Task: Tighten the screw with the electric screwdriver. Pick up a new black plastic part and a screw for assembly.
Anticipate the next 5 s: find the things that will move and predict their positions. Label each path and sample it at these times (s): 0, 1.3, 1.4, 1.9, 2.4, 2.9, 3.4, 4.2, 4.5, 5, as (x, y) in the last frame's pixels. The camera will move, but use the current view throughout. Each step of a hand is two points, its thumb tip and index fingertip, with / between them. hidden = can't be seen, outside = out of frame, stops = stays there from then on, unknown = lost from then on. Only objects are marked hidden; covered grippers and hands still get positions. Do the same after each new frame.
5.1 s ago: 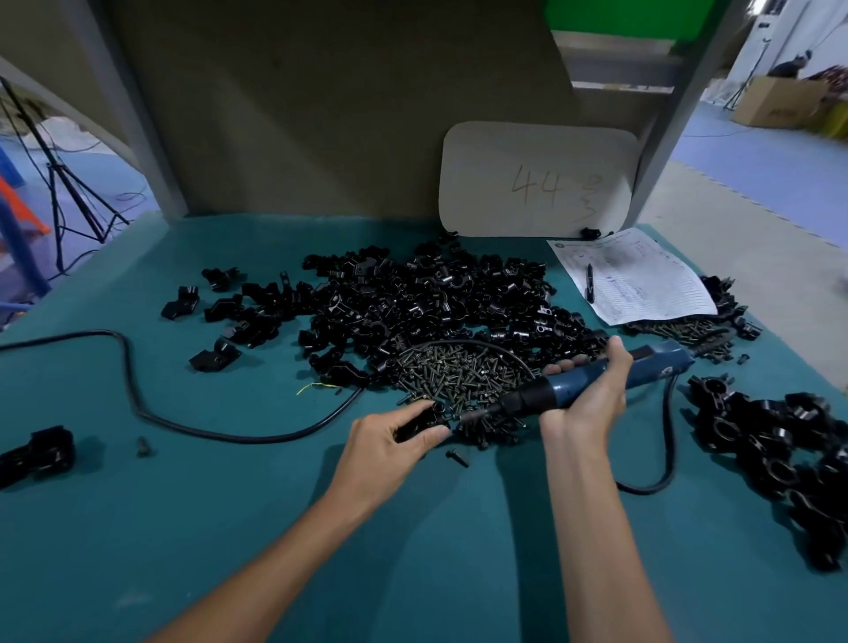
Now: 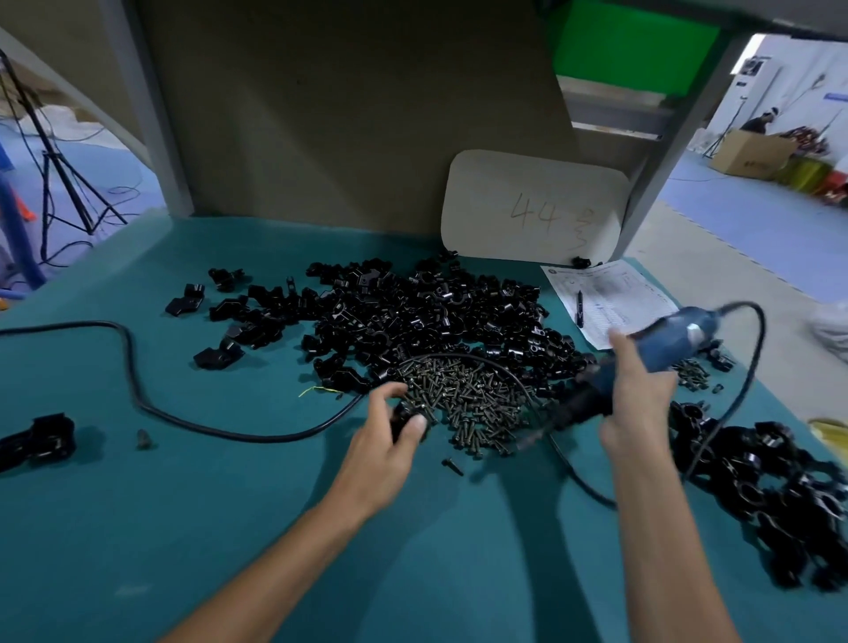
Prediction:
blue electric screwdriver: (623, 373) (569, 432) (569, 432) (569, 432) (569, 432) (575, 435) (559, 402) (559, 408) (553, 414) (554, 415)
black plastic clamp: (407, 420) (411, 428) (412, 428) (414, 429) (429, 438) (427, 445) stops
small dark screw: (452, 467) (427, 409) (426, 411) (431, 423) (436, 434) (441, 444) (446, 437) hidden hidden hidden
left hand: (423, 415)/(411, 390) (425, 421)/(427, 440) (425, 423)/(435, 433) (433, 429)/(431, 407) (453, 441)/(425, 440) (441, 446)/(406, 458) (445, 446)/(421, 429) (447, 454)/(421, 445) stops
right hand: (606, 331)/(624, 347) (442, 402)/(427, 396) (437, 403)/(421, 399) (427, 410)/(426, 413) (431, 422)/(456, 447) (547, 422)/(563, 427) (606, 370)/(568, 376) (595, 380)/(561, 380) (579, 374)/(557, 390) (577, 377)/(559, 392)

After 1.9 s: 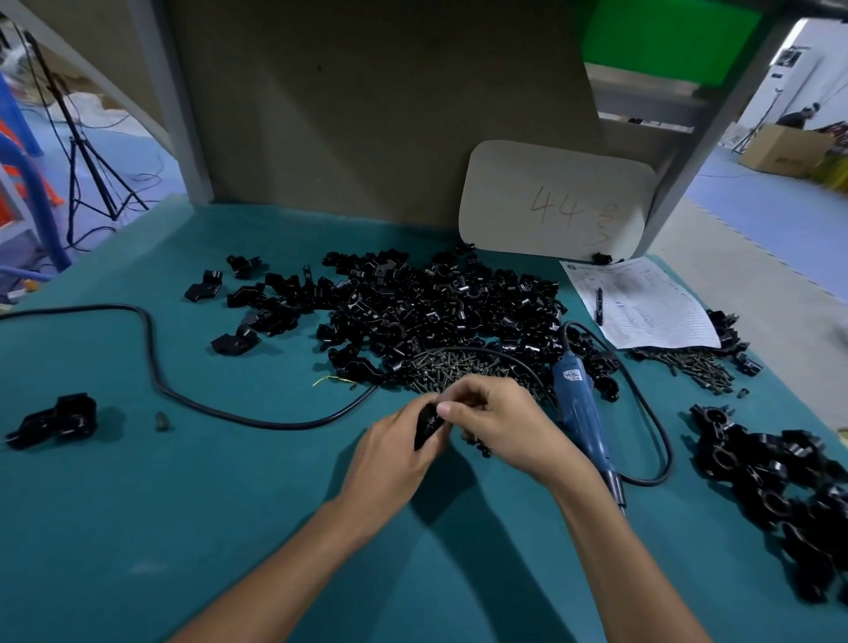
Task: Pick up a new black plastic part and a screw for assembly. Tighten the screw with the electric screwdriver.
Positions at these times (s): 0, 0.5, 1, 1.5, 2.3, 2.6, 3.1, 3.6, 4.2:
blue electric screwdriver: (587, 432) (587, 432) (593, 435) (580, 400) (583, 408) (576, 414) stops
black plastic clamp: (428, 423) (442, 432) (440, 439) stops
small dark screw: (446, 417) (450, 428) (454, 438) (460, 432) hidden hidden hidden hidden hidden
left hand: (447, 423)/(445, 401) (466, 436)/(438, 434) (455, 440)/(418, 451) (459, 440)/(434, 422) (460, 449)/(434, 438) (460, 446)/(434, 436) (458, 446)/(433, 437) (459, 446)/(432, 438) (460, 445)/(435, 430)
right hand: (442, 404)/(441, 407) (445, 416)/(470, 443) (563, 420)/(579, 426) (629, 370)/(587, 374) (616, 380)/(580, 378) (599, 373)/(575, 389) (597, 376)/(577, 390) (591, 379)/(575, 392) (588, 376)/(570, 392)

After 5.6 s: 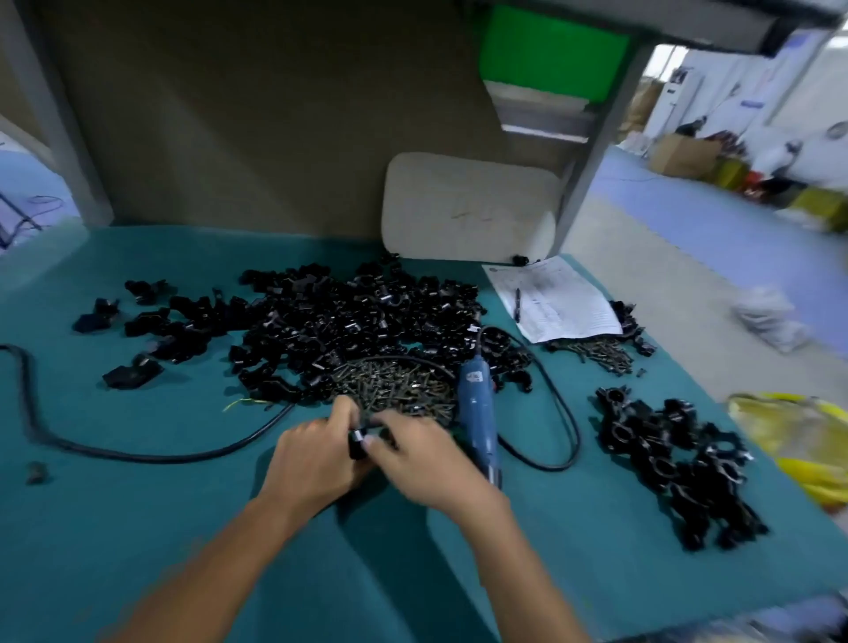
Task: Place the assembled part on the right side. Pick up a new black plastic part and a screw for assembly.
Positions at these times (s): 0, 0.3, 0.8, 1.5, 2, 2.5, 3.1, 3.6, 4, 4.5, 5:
black plastic clamp: (362, 440) (365, 438) (691, 440) hidden hidden hidden hidden hidden hidden hidden hidden
black plastic clamp half: hidden hidden hidden (305, 396) (295, 384) (310, 388) (318, 395) (321, 392) (318, 411) (338, 417) (337, 415)
black plastic clamp half: hidden hidden hidden hidden hidden hidden hidden (395, 341) (393, 333) (390, 393) (380, 404)
left hand: (376, 445)/(350, 429) (376, 460)/(354, 416) (367, 418)/(332, 397) (307, 408)/(293, 385) (301, 385)/(286, 380) (323, 386)/(305, 393) (332, 396)/(312, 412) (333, 393)/(311, 408) (324, 422)/(313, 392) (356, 421)/(332, 386) (341, 426)/(346, 391)
right hand: (367, 438)/(372, 425) (378, 442)/(383, 420) (688, 433)/(707, 433) (430, 363)/(431, 344) (425, 354)/(428, 349) (403, 374)/(406, 365) (393, 351)/(407, 345) (388, 346)/(394, 341) (404, 329)/(386, 319) (391, 394)/(388, 371) (391, 403)/(388, 387)

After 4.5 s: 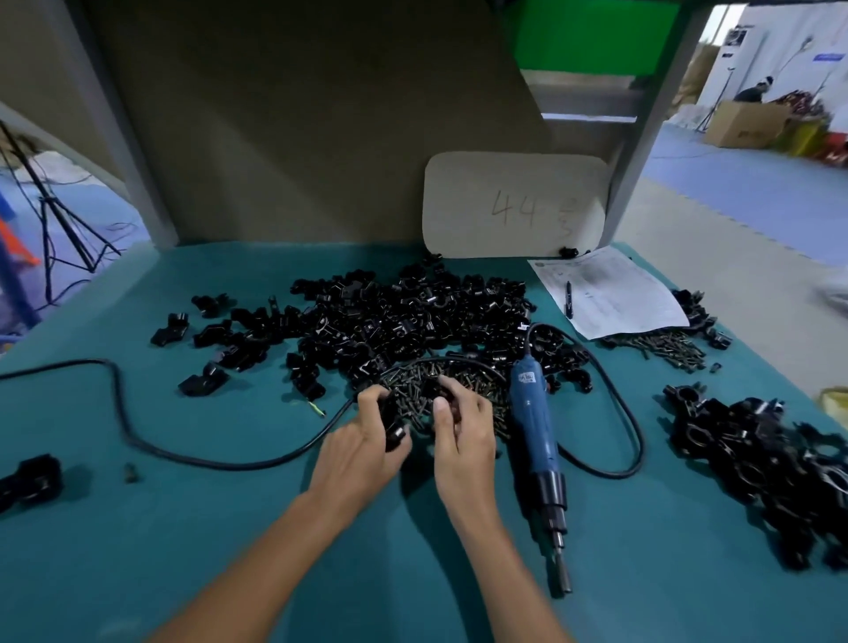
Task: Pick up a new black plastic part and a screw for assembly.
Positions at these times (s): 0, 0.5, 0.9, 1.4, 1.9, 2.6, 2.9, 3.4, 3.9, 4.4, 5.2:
black plastic clamp half: (441, 398) (431, 408) (444, 415) (416, 411) (413, 413) stops
small dark screw: hidden hidden hidden hidden hidden hidden hidden (441, 399) (419, 406) stops
left hand: (409, 426)/(384, 391) (394, 431)/(397, 395) (396, 421)/(393, 390) (415, 423)/(409, 392) (417, 426)/(406, 393) (413, 421)/(397, 394) (412, 419)/(395, 393) (411, 421)/(395, 395) (410, 418)/(395, 393) (411, 420)/(396, 392) (410, 423)/(396, 401)
right hand: (443, 398)/(438, 376) (443, 408)/(439, 391) (439, 403)/(443, 397) (429, 417)/(415, 398) (427, 417)/(413, 399) (436, 410)/(445, 396) (430, 398)/(440, 388) (455, 384)/(447, 394) (425, 392)/(432, 389) (430, 402)/(416, 400) (423, 402)/(420, 412)

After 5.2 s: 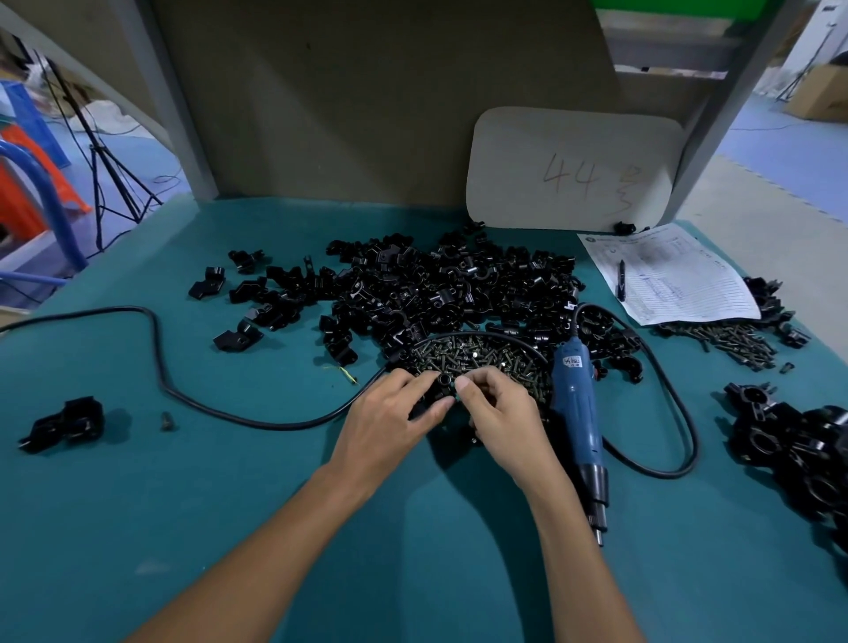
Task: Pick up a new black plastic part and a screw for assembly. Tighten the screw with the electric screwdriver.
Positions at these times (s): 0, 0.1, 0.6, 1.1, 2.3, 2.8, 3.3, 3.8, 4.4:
blue electric screwdriver: (584, 437) (584, 437) (584, 437) (584, 437) (585, 381) (583, 382) (578, 381) stops
small dark screw: (452, 382) (450, 382) hidden hidden (454, 395) (457, 396) (454, 400) (452, 400) hidden
left hand: (445, 399)/(430, 374) (445, 398)/(431, 374) (444, 398)/(432, 374) (448, 399)/(434, 375) (450, 401)/(437, 381) (449, 402)/(442, 385) (447, 406)/(439, 390) stops
right hand: (459, 378)/(455, 388) (458, 375)/(456, 390) (458, 376)/(452, 386) (487, 376)/(496, 370) (632, 347)/(596, 347) (635, 349)/(595, 347) (614, 348)/(593, 353) (606, 348)/(586, 353) (605, 350)/(583, 354)

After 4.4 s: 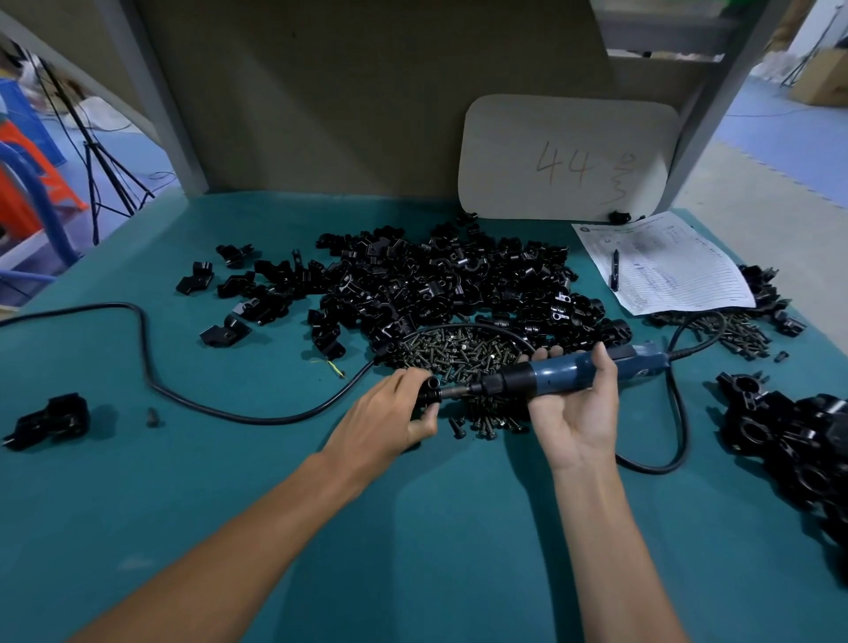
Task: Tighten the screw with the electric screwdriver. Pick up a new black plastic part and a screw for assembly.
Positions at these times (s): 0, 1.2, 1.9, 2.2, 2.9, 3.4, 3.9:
blue electric screwdriver: (556, 374) (552, 375) (632, 382) (607, 418) (615, 435) stops
black plastic clamp half: (425, 395) (420, 395) (417, 397) (402, 374) (404, 384) (417, 395) (420, 397)
black plastic clamp half: (431, 387) (425, 387) (427, 388) (412, 366) (416, 377) (424, 387) (427, 389)
small dark screw: hidden hidden hidden hidden (462, 373) (444, 387) (435, 391)
left hand: (435, 405)/(430, 385) (434, 409)/(419, 385) (440, 405)/(415, 371) (418, 379)/(406, 352) (432, 387)/(410, 360) (432, 397)/(417, 389) (434, 399)/(421, 385)
right hand: (592, 340)/(571, 345) (589, 339)/(565, 344) (603, 345)/(625, 348) (581, 411)/(621, 395) (474, 370)/(460, 377) (454, 375)/(449, 367) (442, 385)/(435, 386)

